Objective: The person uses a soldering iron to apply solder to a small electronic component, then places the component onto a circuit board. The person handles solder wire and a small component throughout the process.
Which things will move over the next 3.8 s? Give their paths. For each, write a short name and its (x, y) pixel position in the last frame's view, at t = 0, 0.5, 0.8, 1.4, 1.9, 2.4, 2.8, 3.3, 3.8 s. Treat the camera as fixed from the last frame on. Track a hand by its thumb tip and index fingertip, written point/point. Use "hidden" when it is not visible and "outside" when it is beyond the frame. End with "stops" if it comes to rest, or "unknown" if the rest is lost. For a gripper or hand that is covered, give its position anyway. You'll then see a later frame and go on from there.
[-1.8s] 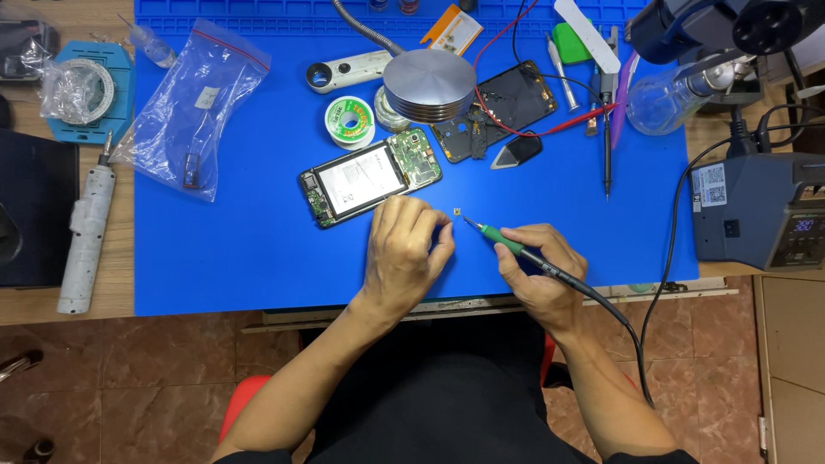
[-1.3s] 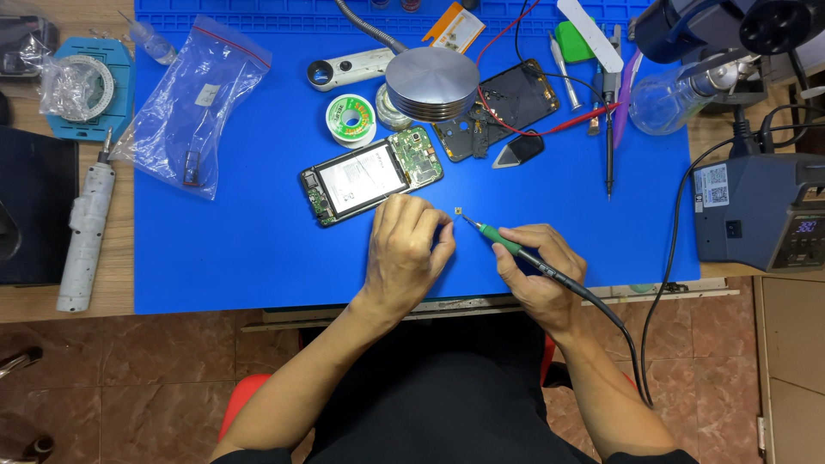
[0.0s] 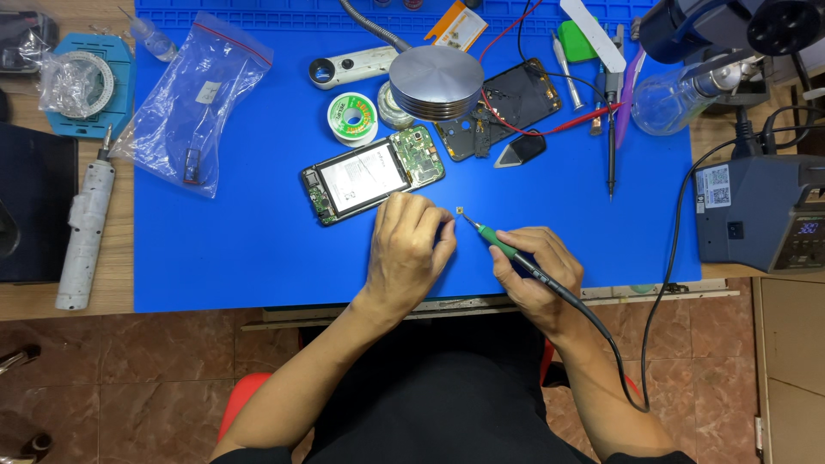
right hand: (492, 244)/(497, 235) (493, 244)/(500, 235) (492, 245)/(499, 236) (498, 245)/(502, 238) (511, 247)/(512, 235) (507, 248)/(507, 236) (512, 241)/(511, 229) (502, 242)/(507, 238) (494, 240)/(501, 238)

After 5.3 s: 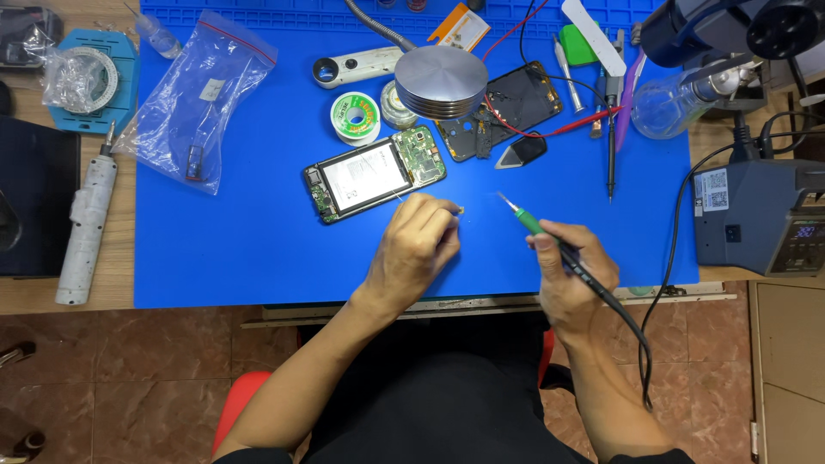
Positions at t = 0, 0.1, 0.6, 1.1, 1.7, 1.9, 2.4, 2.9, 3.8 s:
green and black soldering iron: (557, 244) (563, 234) (540, 247) (542, 238) (531, 244) (530, 244) (529, 244) (528, 244) (543, 246)
left hand: (449, 223)/(450, 231) (451, 221)/(453, 226) (450, 210)/(453, 209) (452, 215)/(454, 214) (452, 216)/(454, 213) (450, 217)/(454, 214) (450, 215)/(454, 214) (448, 215)/(452, 218) (453, 225)/(452, 229)
right hand: (541, 230)/(541, 224) (545, 221)/(549, 213) (513, 234)/(519, 226) (518, 229)/(522, 216) (505, 234)/(509, 225) (504, 234)/(507, 224) (504, 234)/(507, 225) (503, 236)/(507, 225) (518, 234)/(518, 225)

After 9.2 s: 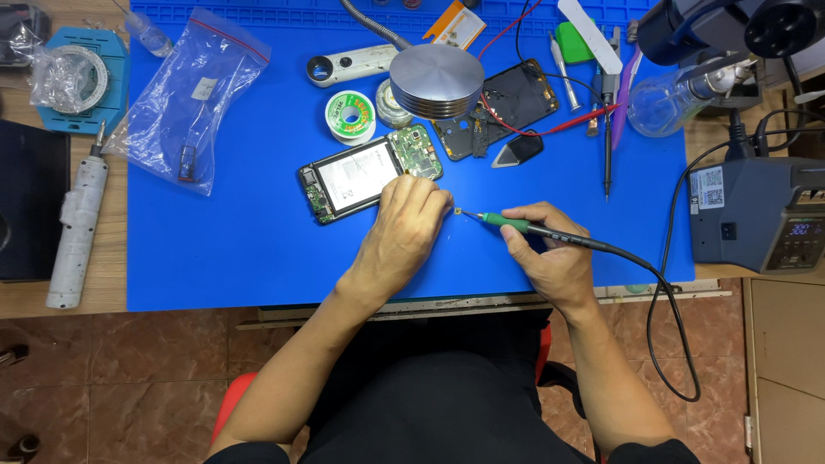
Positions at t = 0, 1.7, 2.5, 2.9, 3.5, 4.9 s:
green and black soldering iron: (532, 228) (531, 229) (531, 230) (552, 227) (502, 189) (480, 180)
tiny square electronic component: (458, 210) (458, 210) (458, 210) (460, 211) (433, 177) (428, 174)
left hand: (448, 204)/(445, 202) (451, 205)/(447, 206) (444, 201)/(444, 198) (453, 212)/(448, 205) (424, 177)/(429, 178) (417, 174)/(426, 171)
right hand: (504, 224)/(505, 212) (503, 224)/(505, 212) (503, 226)/(505, 215) (530, 218)/(532, 208) (455, 194)/(472, 166) (432, 183)/(452, 158)

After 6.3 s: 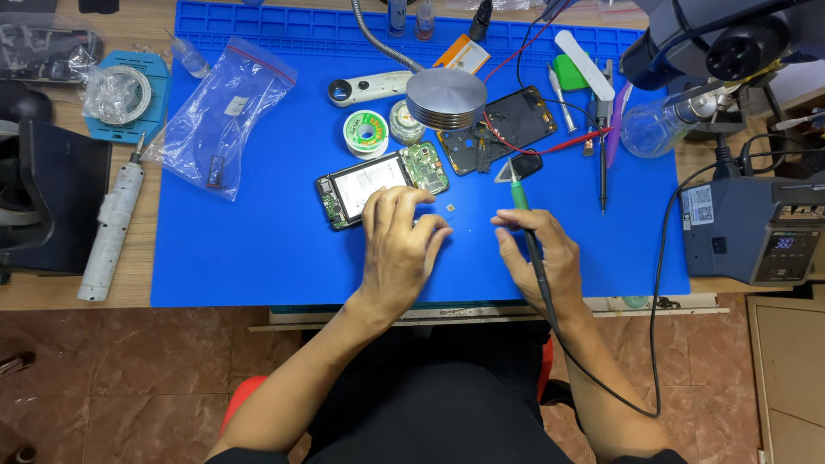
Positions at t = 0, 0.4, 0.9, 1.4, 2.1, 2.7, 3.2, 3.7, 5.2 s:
green and black soldering iron: (527, 228) (505, 228) (496, 228) (507, 223) (498, 226) (513, 221) (495, 224) (510, 222) (488, 219)
thin solder wire: (451, 229) (454, 229) (452, 229) (457, 227) (453, 223) (449, 226) (448, 231) (435, 221) (443, 229)
left hand: (448, 229)/(438, 227) (447, 229)/(438, 230) (462, 245)/(452, 218) (448, 231)/(448, 229) (451, 238)/(441, 215) (441, 227)/(440, 226) (445, 236)/(441, 234) (452, 254)/(450, 266) (437, 232)/(434, 239)
right hand: (498, 229)/(498, 214) (468, 234)/(476, 214) (467, 234)/(471, 221) (470, 226)/(481, 215) (459, 234)/(475, 220) (472, 226)/(487, 214) (454, 231)/(470, 217) (476, 224)/(487, 216) (454, 224)/(462, 207)

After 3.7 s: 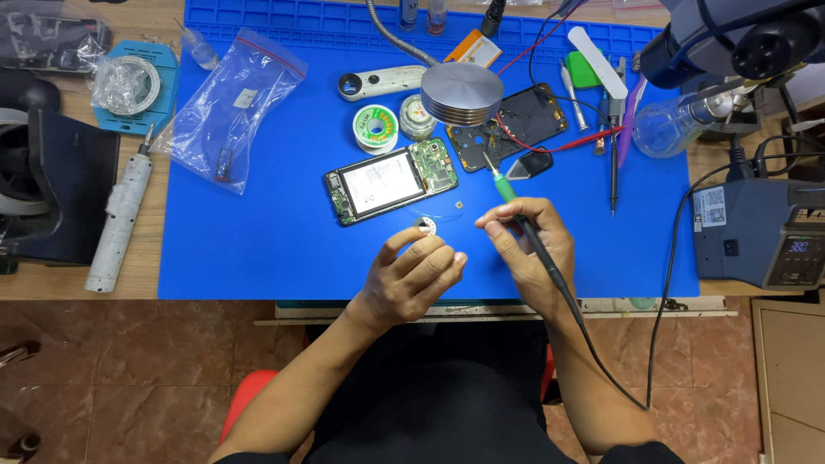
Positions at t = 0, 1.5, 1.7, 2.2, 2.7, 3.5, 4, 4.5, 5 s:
green and black soldering iron: (522, 220) (499, 217) (502, 211) (538, 214) (547, 218) (543, 218) stops
left hand: (463, 252)/(460, 263) (447, 229)/(444, 236) (448, 235)/(448, 235) (441, 217)/(436, 216) (450, 222)/(443, 224) (452, 223)/(449, 223) stops
right hand: (487, 222)/(498, 214) (465, 222)/(472, 205) (468, 212)/(478, 201) (522, 207)/(520, 176) (545, 210)/(531, 209) (537, 207)/(530, 209) stops

